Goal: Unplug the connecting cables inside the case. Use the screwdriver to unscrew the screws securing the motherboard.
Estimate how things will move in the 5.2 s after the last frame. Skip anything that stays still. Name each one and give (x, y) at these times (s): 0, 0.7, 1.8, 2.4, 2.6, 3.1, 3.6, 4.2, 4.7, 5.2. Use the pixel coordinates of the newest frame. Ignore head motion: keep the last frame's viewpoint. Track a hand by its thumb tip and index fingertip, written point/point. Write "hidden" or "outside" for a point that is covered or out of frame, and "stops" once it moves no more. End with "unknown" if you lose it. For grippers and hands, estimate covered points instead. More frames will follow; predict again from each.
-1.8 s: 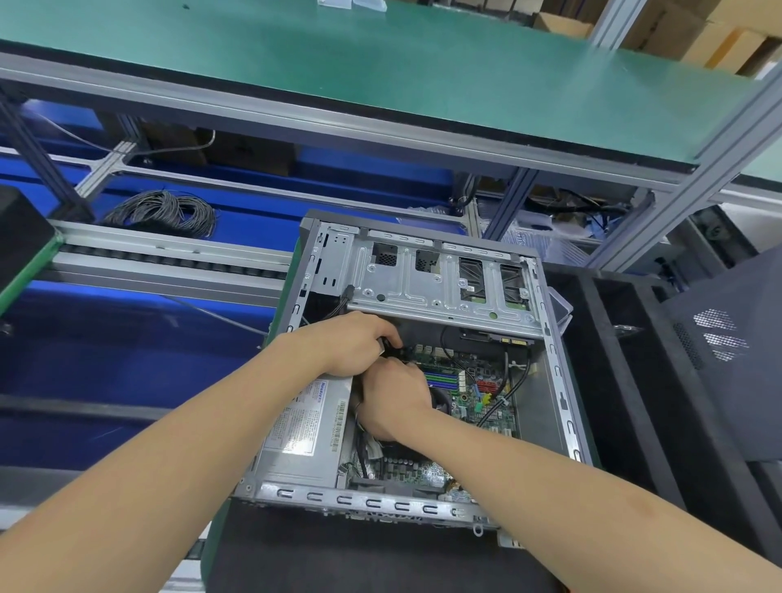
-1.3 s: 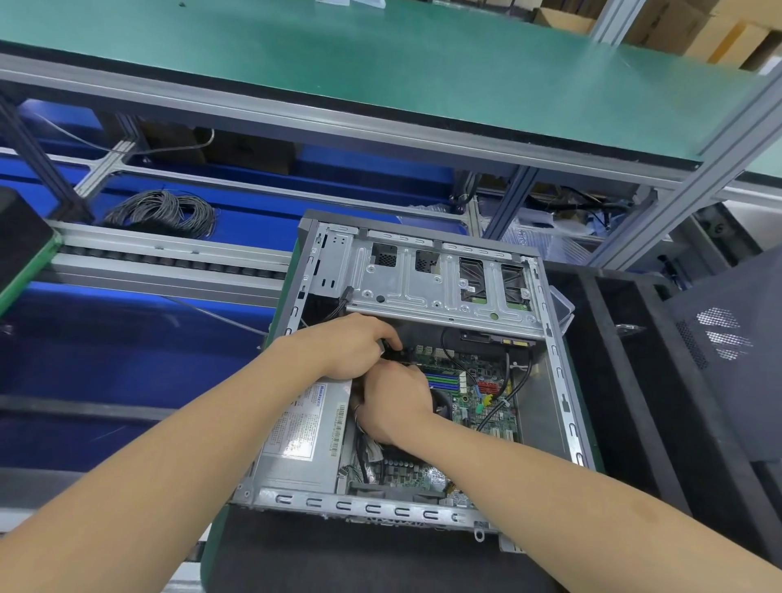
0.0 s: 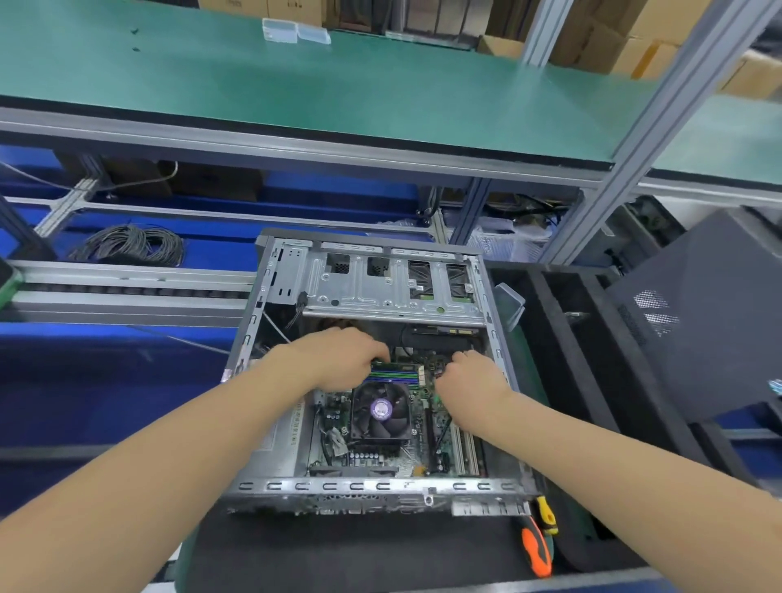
orange-handled screwdriver: (534, 542) (534, 542) (534, 542) (545, 546) (541, 548) (602, 503) (688, 438) (598, 282) (496, 188) (535, 202)
power cable bundle with connector: (342, 328) (334, 344) (334, 344) (334, 344) (334, 344) (334, 344) (334, 344) (334, 344) (334, 344) (343, 331)
left hand: (362, 357)/(386, 358) (428, 409)/(431, 375) (525, 356)/(521, 348) (538, 541)/(548, 562) (515, 545)/(527, 504) (578, 528)/(595, 507) (590, 391)/(626, 377) (403, 278)/(401, 272) (353, 286)/(335, 286) (337, 368)/(359, 359)
right hand: (458, 394)/(450, 387) (453, 386)/(441, 385) (523, 351)/(526, 355) (542, 513)/(566, 510) (522, 526)/(542, 502) (580, 496)/(575, 510) (692, 443)/(654, 444) (655, 294)/(653, 280) (558, 139)/(554, 160) (549, 150)/(555, 166)

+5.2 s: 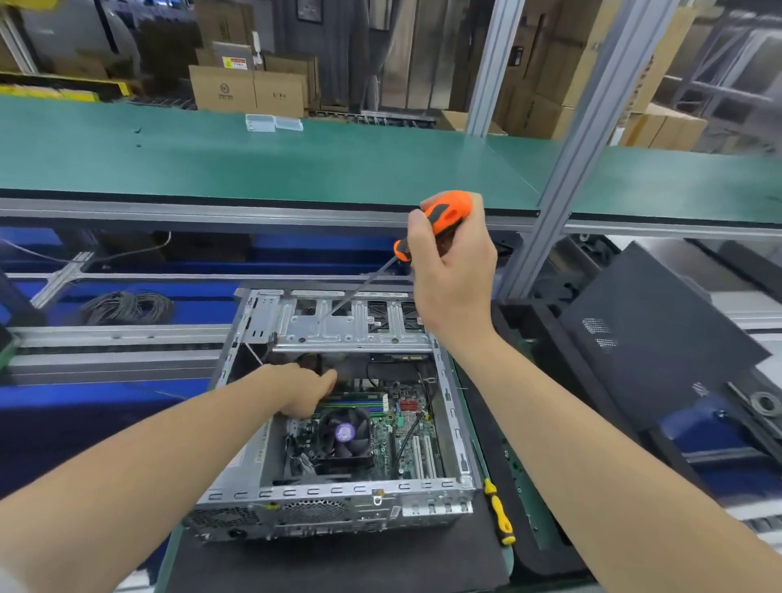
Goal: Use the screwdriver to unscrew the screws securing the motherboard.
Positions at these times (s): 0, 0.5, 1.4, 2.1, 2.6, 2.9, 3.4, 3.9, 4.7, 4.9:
orange-handled screwdriver: (409, 245) (378, 245) (295, 257) (276, 248) (277, 249) (288, 251) (290, 251) (280, 260) (284, 264) (287, 272)
power cable bundle with connector: (313, 367) (304, 371) (301, 379) (300, 377) (302, 377) (302, 376) (301, 376) (289, 386) (270, 366) (270, 366)
left hand: (305, 398)/(326, 390) (294, 400)/(295, 414) (274, 391)/(286, 398) (279, 404)/(281, 399) (280, 403)/(297, 386) (281, 400)/(299, 382) (279, 397)/(298, 385) (287, 376)/(304, 372) (300, 284)/(311, 282) (305, 298)/(321, 299)
right hand: (421, 210)/(428, 220) (392, 213)/(400, 224) (282, 246)/(306, 249) (263, 243)/(286, 241) (267, 245)/(289, 244) (279, 245)/(300, 246) (281, 245)/(301, 246) (282, 266)/(290, 259) (250, 218)/(298, 224) (280, 232)/(296, 228)

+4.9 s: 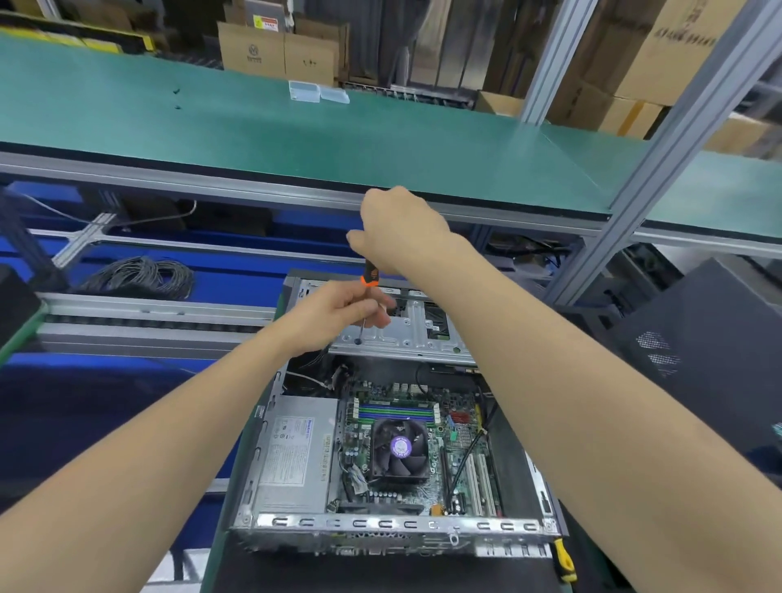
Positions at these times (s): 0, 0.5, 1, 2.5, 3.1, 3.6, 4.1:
orange-handled screwdriver: (370, 275) (366, 266) (369, 274) (363, 281) (358, 265) (361, 259) (367, 248)
power cable bundle with connector: (332, 370) (332, 370) (332, 370) (332, 370) (332, 370) (348, 375) (349, 377)
left hand: (372, 299)/(390, 302) (365, 307)/(383, 314) (364, 292)/(384, 301) (353, 301)/(368, 311) (351, 321)/(342, 341) (331, 398)/(333, 402) (341, 407)/(328, 413)
right hand: (357, 225)/(376, 222) (344, 252)/(359, 244) (386, 250)/(371, 275) (329, 256)/(356, 248) (361, 275)/(348, 251) (344, 267)/(362, 273) (353, 252)/(369, 258)

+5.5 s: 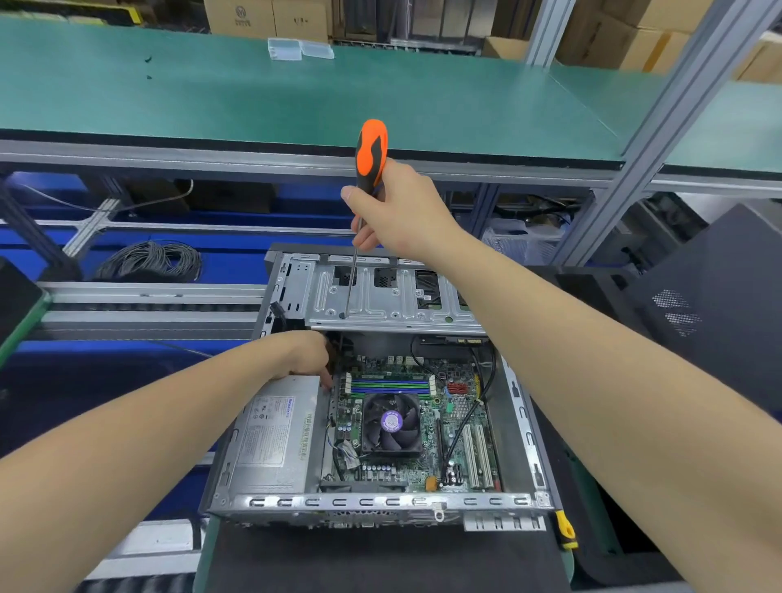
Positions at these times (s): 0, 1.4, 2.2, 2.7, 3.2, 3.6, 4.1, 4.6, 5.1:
orange-handled screwdriver: (367, 183) (425, 140) (348, 279) (347, 275) (345, 276) (331, 285) (336, 280) (349, 281) (334, 298)
left hand: (323, 370)/(324, 372) (316, 324)/(326, 315) (344, 333)/(351, 332) (344, 330)/(349, 333) (342, 330)/(352, 339) (338, 325)/(345, 338) (339, 327)/(342, 339) (347, 297)/(356, 286) (354, 286)/(330, 286)
right hand: (350, 187)/(364, 197) (406, 138)/(423, 157) (325, 282)/(342, 287) (323, 278)/(341, 285) (326, 296)/(337, 297) (276, 225)/(348, 238) (294, 259)/(333, 251) (354, 264)/(343, 284) (273, 236)/(329, 226)

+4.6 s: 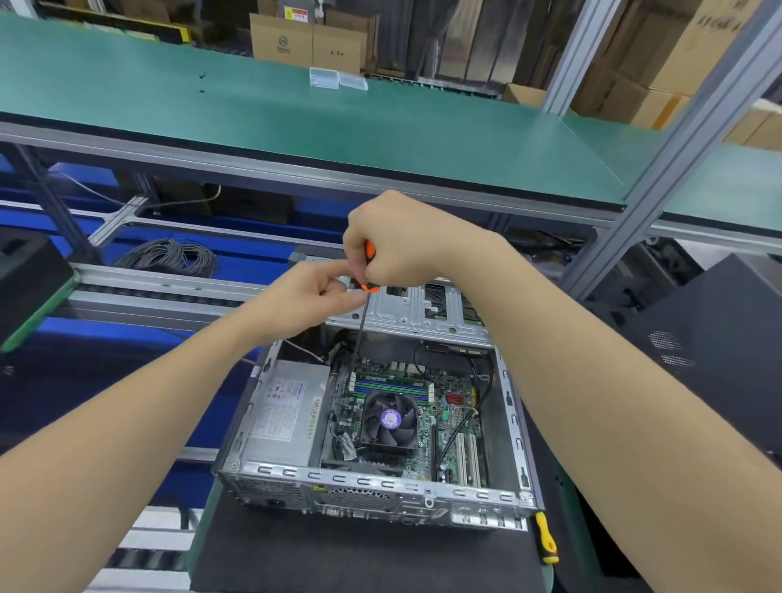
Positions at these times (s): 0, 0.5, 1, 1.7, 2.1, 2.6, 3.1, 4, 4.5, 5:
orange-handled screwdriver: (370, 279) (355, 292) (364, 280) (357, 283) (361, 269) (358, 295) (358, 261) (351, 263) (364, 274) (384, 268)
left hand: (366, 292)/(374, 285) (373, 284)/(352, 283) (370, 290)/(375, 285) (385, 289)/(352, 290) (373, 298)/(350, 305) (383, 298)/(368, 295) (375, 293)/(360, 298) (387, 297)/(369, 286) (369, 336)/(341, 334) (335, 337)/(352, 336)
right hand: (377, 263)/(365, 280) (311, 231)/(358, 228) (379, 259)/(373, 271) (319, 232)/(367, 233) (376, 280)/(362, 285) (330, 245)/(365, 242) (346, 273)/(351, 261) (339, 258)/(344, 230) (345, 300)/(347, 298) (371, 294)/(368, 288)

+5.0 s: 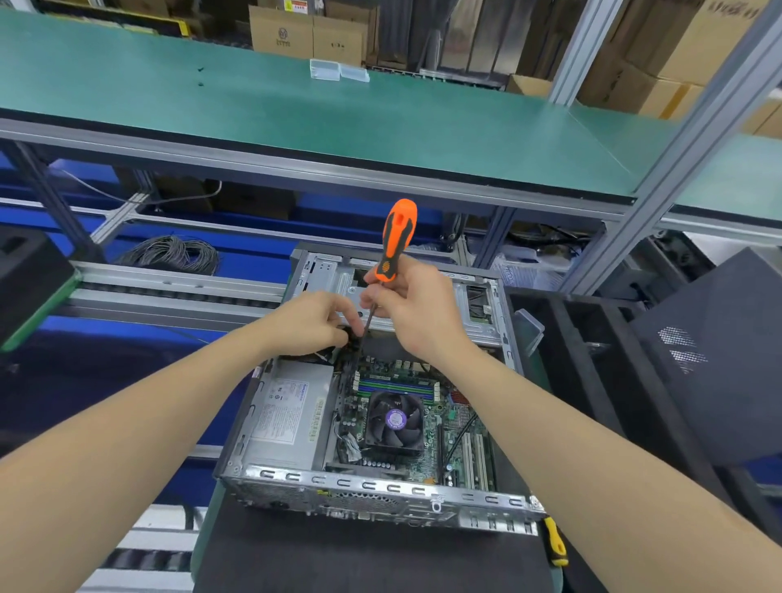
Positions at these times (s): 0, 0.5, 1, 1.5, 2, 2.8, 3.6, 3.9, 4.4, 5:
orange-handled screwdriver: (389, 265) (391, 257) (379, 265) (374, 270) (372, 272) (370, 273) (369, 276) (370, 280) (376, 270) (429, 254)
left hand: (339, 337)/(356, 335) (369, 341)/(366, 344) (363, 339)/(359, 342) (358, 343)/(355, 345) (361, 343)/(368, 340) (364, 330)/(372, 333) (370, 337)/(354, 343) (372, 319)/(381, 321) (361, 333)/(366, 326) (357, 374)/(366, 364)
right hand: (375, 292)/(372, 286) (378, 284)/(376, 279) (364, 288)/(366, 284) (361, 294)/(362, 288) (361, 299)/(361, 291) (353, 302)/(354, 297) (368, 259)/(362, 260) (381, 254)/(358, 277) (366, 242)/(373, 231) (420, 216)/(432, 206)

